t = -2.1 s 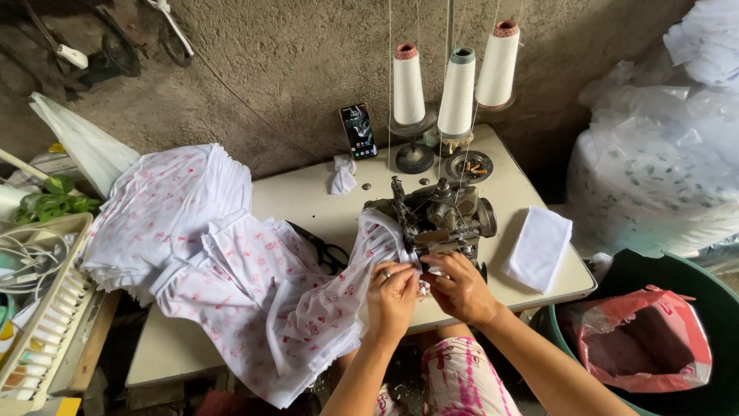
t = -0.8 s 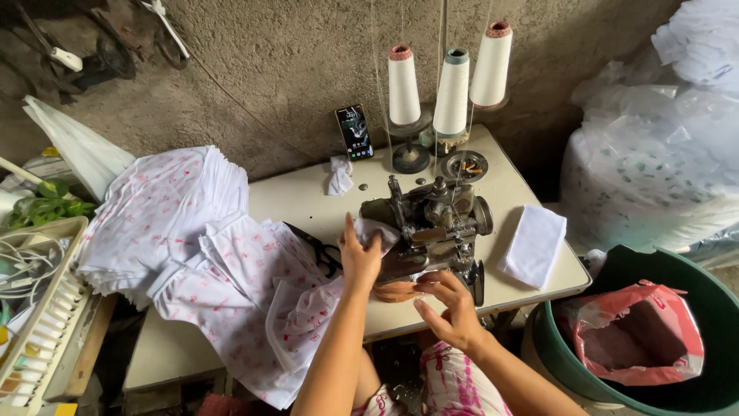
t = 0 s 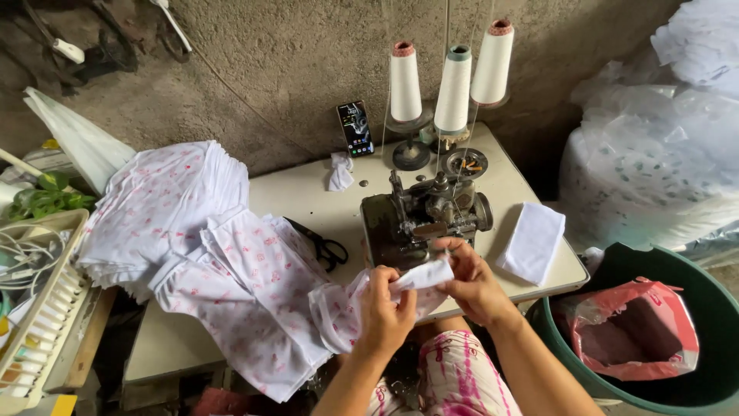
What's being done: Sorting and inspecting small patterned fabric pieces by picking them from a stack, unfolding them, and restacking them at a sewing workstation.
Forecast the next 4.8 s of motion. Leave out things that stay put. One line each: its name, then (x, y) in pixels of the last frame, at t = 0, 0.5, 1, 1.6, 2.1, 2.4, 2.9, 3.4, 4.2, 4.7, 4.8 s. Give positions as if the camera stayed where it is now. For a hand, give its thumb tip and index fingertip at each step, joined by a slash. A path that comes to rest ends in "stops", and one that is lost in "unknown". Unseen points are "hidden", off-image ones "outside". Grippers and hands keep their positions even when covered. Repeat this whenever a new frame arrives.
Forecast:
pink-patterned white baby pants: (352, 306) (407, 313) (448, 371) (385, 317) (356, 319) (363, 321) (388, 306) (409, 334) (418, 327) (406, 315) (406, 314)
left hand: (405, 282)/(398, 280) (331, 285)/(332, 277) (448, 293)/(475, 284) (406, 262)/(412, 257) (368, 257)/(370, 246) (334, 262)/(331, 252) (385, 234)/(386, 229) (411, 258)/(401, 256) (418, 264)/(417, 244) stops
right hand: (438, 288)/(435, 246) (468, 240)/(462, 237) (431, 267)/(432, 260) (407, 336)/(419, 328) (402, 327)/(400, 320) (406, 321)/(405, 316) (415, 339)/(414, 348) (425, 359)/(432, 363) (441, 348)/(441, 351) (427, 332)/(426, 336) (430, 328)/(425, 326)

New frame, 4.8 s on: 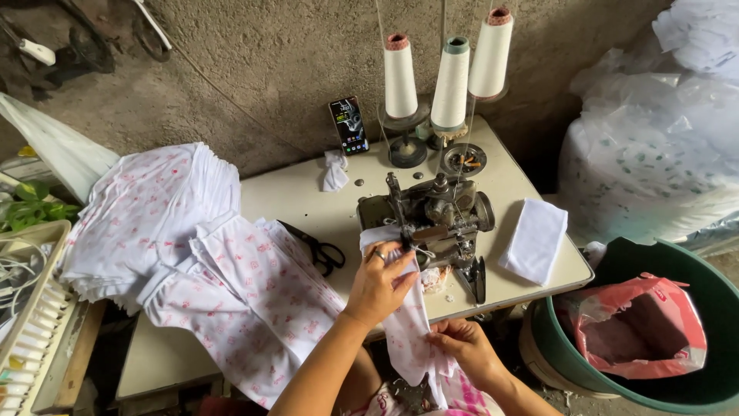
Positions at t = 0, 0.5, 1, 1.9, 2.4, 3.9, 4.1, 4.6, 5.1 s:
pink-patterned white baby pants: (406, 324) (404, 318) (403, 311) (399, 283) (402, 287) (403, 285) (407, 289) (401, 283) (399, 278)
left hand: (418, 276)/(414, 253) (418, 275)/(413, 259) (416, 271)/(412, 255) (440, 363)/(443, 349) (452, 368)/(443, 356) (429, 363)/(429, 354) (422, 368)/(419, 364) (462, 374)/(463, 363) (452, 337)/(462, 349)
right hand: (432, 336)/(427, 334) (428, 307)/(423, 309) (423, 284)/(417, 290) (460, 338)/(440, 329) (460, 352)/(450, 341) (447, 328)/(445, 324) (464, 345)/(475, 362) (473, 374)/(461, 367) (477, 358)/(491, 357)

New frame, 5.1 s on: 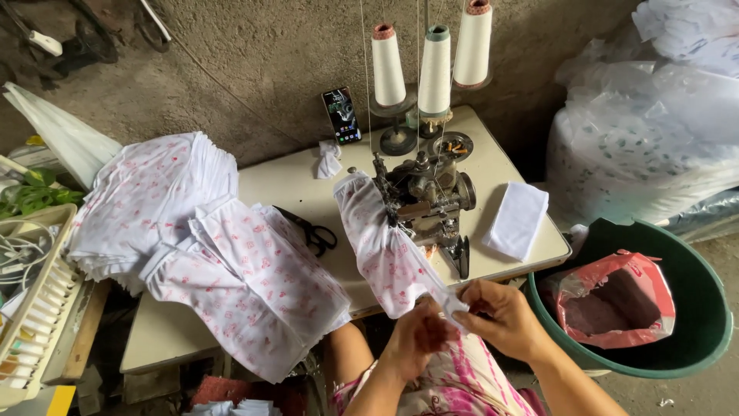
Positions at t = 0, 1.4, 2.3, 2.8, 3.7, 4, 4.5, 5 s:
pink-patterned white baby pants: (385, 248) (364, 232) (368, 216) (362, 212) (368, 223) (365, 221) (352, 244) (410, 283)
left hand: (435, 304)/(445, 315) (395, 251)/(391, 237) (407, 254)/(398, 239) (401, 251)/(395, 233) (362, 190)/(354, 193) (350, 186)/(346, 191) (320, 234)/(314, 233) (411, 300)/(408, 293)
right hand: (455, 317)/(467, 316) (430, 331)/(439, 327) (411, 311)/(411, 317) (405, 286)/(406, 287) (400, 248)/(394, 242) (402, 246)/(392, 239) (413, 254)/(416, 249) (421, 234)/(418, 239)

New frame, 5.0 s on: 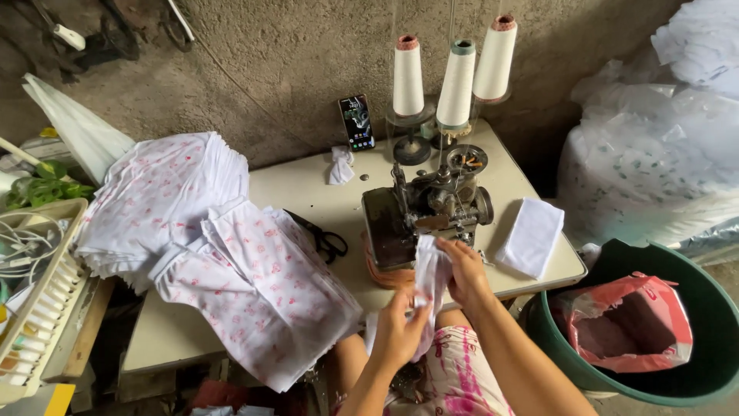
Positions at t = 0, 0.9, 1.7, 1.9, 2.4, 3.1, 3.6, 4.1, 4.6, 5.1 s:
pink-patterned white baby pants: (427, 289) (495, 278) (451, 331) (442, 367) outside outside (173, 318) (235, 314) (213, 310) (212, 259)
left hand: (429, 306)/(426, 299) (476, 336)/(446, 297) (285, 306)/(282, 356) (277, 305)/(265, 360) (256, 396)/(317, 351) (216, 365)/(220, 338) (168, 313)/(174, 305) (268, 352)/(242, 355) (262, 345)/(253, 339) (165, 252)/(151, 250)
right hand: (438, 241)/(435, 246) (506, 219)/(507, 227) (541, 151)/(541, 160) (512, 168)/(509, 178) (472, 287)/(399, 314) (363, 290)/(345, 279) (299, 247)/(300, 236) (335, 294)/(339, 278) (311, 302)/(298, 287) (276, 359)/(265, 306)

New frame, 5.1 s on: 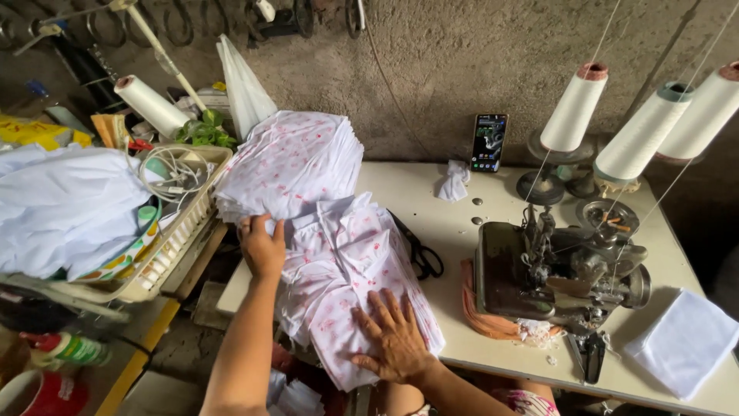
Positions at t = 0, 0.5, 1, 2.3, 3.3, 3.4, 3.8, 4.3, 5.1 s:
pink-patterned white fabric piece: (289, 162) (296, 169) (410, 347) outside (464, 359) (468, 364) (441, 345) (445, 337) (450, 335)
left hand: (280, 220)/(269, 215) (235, 166)/(239, 176) (411, 288)/(410, 284) outside/(492, 413) (530, 293)/(522, 297) (532, 304)/(516, 285) (537, 322)/(535, 301) (561, 338)/(545, 294) (464, 368)/(457, 347)
right hand: (352, 362)/(353, 305) (352, 366)/(355, 305) (456, 379)/(454, 354) outside (531, 387)/(501, 357) (505, 382)/(497, 384) (506, 406)/(495, 412) (523, 398)/(510, 403) (532, 344)/(546, 320)

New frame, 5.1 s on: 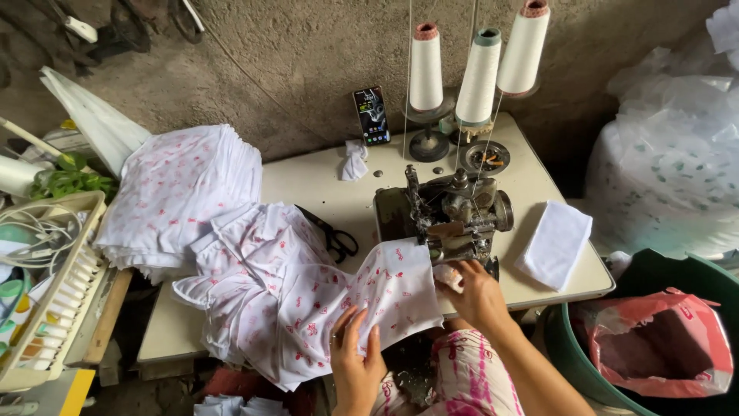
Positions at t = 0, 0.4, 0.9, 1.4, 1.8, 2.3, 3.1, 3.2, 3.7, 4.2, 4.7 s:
plain white fabric strip: (557, 243) (557, 243) (557, 243) (557, 243) (563, 232) (561, 237) (491, 313) (465, 313) (429, 326) (444, 323) (430, 309)
wad of fabric scraps: (449, 277) (447, 282) (566, 291) (579, 285) hidden hidden hidden hidden hidden hidden hidden
left hand: (374, 327)/(365, 311) (370, 333)/(358, 315) (393, 325)/(386, 310) (497, 292)/(503, 286) (519, 267)/(520, 263) (529, 264)/(527, 259) (486, 288)/(500, 278) (448, 280)/(452, 296) (397, 308)/(408, 296) (397, 269)/(401, 281) (394, 256)/(395, 247)
right hand: (438, 286)/(445, 261) (460, 288)/(465, 291) (567, 301)/(563, 289) (568, 286)/(564, 279) (533, 267)/(540, 266) (559, 252)/(553, 251) (508, 333)/(474, 284) (472, 323)/(468, 325) (464, 340)/(456, 339) (490, 391)/(434, 351) (459, 359)/(459, 360)

